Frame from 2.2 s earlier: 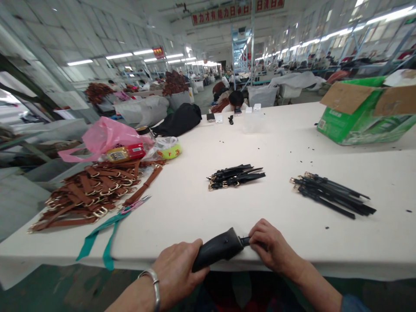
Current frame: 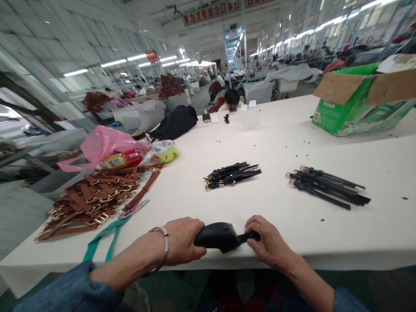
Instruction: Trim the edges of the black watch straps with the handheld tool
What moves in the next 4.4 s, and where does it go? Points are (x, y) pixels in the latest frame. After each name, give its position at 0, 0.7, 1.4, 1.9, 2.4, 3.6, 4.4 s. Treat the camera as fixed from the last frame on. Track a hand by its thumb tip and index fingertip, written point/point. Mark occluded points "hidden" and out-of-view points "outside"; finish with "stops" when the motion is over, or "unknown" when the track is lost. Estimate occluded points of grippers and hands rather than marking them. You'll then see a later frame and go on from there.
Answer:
black handheld electric trimmer: (215, 237) (229, 231) (227, 227) (228, 227) (222, 241) (228, 230) (230, 234)
left hand: (205, 249)/(202, 242) (218, 241)/(213, 233) (218, 239)/(212, 233) (219, 238)/(212, 233) (209, 252)/(204, 244) (214, 242)/(208, 238) (213, 248)/(210, 243)
right hand: (253, 242)/(248, 237) (254, 242)/(247, 237) (255, 243)/(248, 237) (255, 243)/(249, 236) (256, 246)/(249, 236) (260, 244)/(254, 238) (258, 243)/(257, 242)

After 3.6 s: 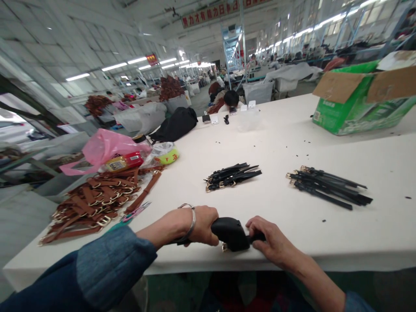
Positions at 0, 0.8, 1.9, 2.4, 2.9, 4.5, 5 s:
black handheld electric trimmer: (228, 231) (230, 236) (231, 233) (207, 247) (207, 247) hidden hidden
black strap with gold buckle: (253, 237) (254, 237) (253, 236) (247, 239) (247, 237) (309, 187) hidden
left hand: (214, 244)/(209, 240) (213, 250)/(211, 245) (218, 246)/(212, 242) (193, 264)/(191, 257) (197, 264)/(198, 258) unknown
right hand: (261, 245)/(254, 239) (259, 245)/(258, 244) (258, 243)/(259, 246) (257, 244)/(248, 234) (244, 243)/(243, 239) (294, 190)/(294, 180) (229, 178)/(229, 175)

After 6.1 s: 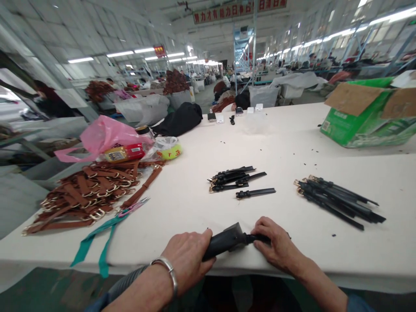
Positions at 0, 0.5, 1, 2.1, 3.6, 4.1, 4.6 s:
black handheld electric trimmer: (221, 243) (217, 243) (216, 244) (224, 239) (219, 241) (233, 245) (245, 241)
left hand: (210, 260)/(208, 247) (206, 257)/(203, 250) (204, 262)/(201, 254) (209, 254)/(207, 246) (208, 256)/(204, 247) (220, 256)/(222, 247) (226, 252)/(226, 243)
right hand: (259, 242)/(252, 238) (253, 241)/(246, 237) (250, 240)/(251, 246) (258, 240)/(252, 237) (261, 246)/(256, 239) (261, 243)/(256, 239) (261, 242)/(256, 237)

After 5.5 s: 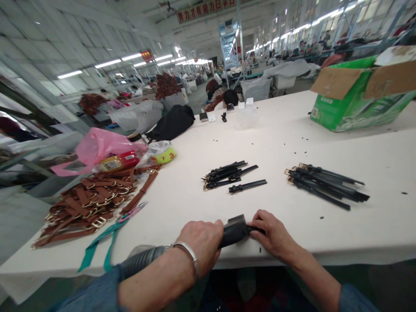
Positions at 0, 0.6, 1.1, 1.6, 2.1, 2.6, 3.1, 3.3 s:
black handheld electric trimmer: (231, 232) (229, 229) (206, 233) (205, 226) (207, 249) (210, 247) (222, 247) (219, 245)
black strap with gold buckle: (255, 230) (254, 228) (251, 230) (249, 233) (251, 239) (251, 239) (256, 240) (255, 239)
left hand: (213, 246)/(214, 237) (216, 244)/(214, 236) (195, 246)/(192, 239) (197, 240)/(193, 236) (194, 266)/(192, 259) (198, 267)/(195, 261) (209, 261)/(205, 255) (211, 260)/(206, 253)
right hand: (253, 233)/(247, 228) (253, 232)/(248, 227) (252, 235)/(248, 230) (253, 236)/(248, 232) (253, 246)/(251, 247) (252, 244)/(252, 247) (255, 246)/(255, 244) (256, 247)/(257, 245)

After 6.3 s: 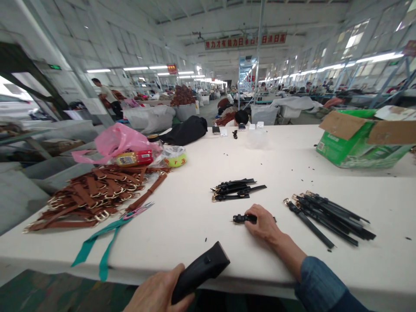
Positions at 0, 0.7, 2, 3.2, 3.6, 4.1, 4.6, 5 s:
black handheld electric trimmer: (200, 272) (236, 264) (220, 268) (210, 267) (194, 266) (204, 273) (218, 270) (219, 263)
black strap with gold buckle: (254, 219) (265, 253) (268, 249) (266, 256) (257, 259) (258, 254) (262, 251) (263, 252)
left hand: (186, 293)/(187, 281) (219, 285)/(220, 271) (208, 288)/(205, 279) (197, 287)/(193, 283) (181, 289)/(176, 284) (191, 296)/(187, 289) (203, 287)/(204, 273) (209, 280)/(205, 271)
right hand: (250, 222)/(247, 218) (262, 259)/(254, 255) (254, 258)/(248, 251) (249, 263)/(247, 254) (240, 265)/(234, 261) (244, 265)/(237, 259) (253, 262)/(244, 253) (259, 263)/(249, 255)

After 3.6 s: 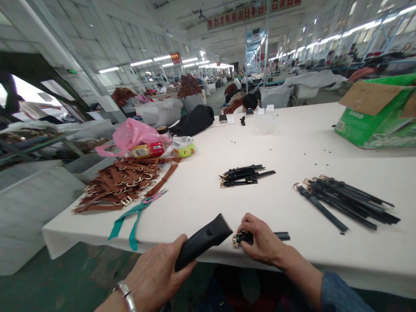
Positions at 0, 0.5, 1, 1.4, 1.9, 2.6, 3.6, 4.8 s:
black handheld electric trimmer: (203, 242) (212, 248) (225, 246) (226, 240) (235, 235) (227, 233) (226, 230) (253, 227)
black strap with gold buckle: (261, 237) (263, 234) (267, 232) (267, 233) (269, 235) (266, 235) (267, 235) (273, 235)
left hand: (192, 260)/(187, 255) (200, 265)/(197, 260) (211, 259)/(212, 248) (216, 254)/(213, 247) (221, 246)/(218, 240) (219, 243)/(214, 237) (218, 241)/(213, 235) (243, 234)/(238, 228)
right hand: (246, 242)/(240, 239) (250, 243)/(243, 238) (259, 241)/(250, 232) (264, 242)/(255, 235) (269, 239)/(260, 233) (269, 240)/(260, 234) (269, 240)/(261, 235) (274, 242)/(271, 234)

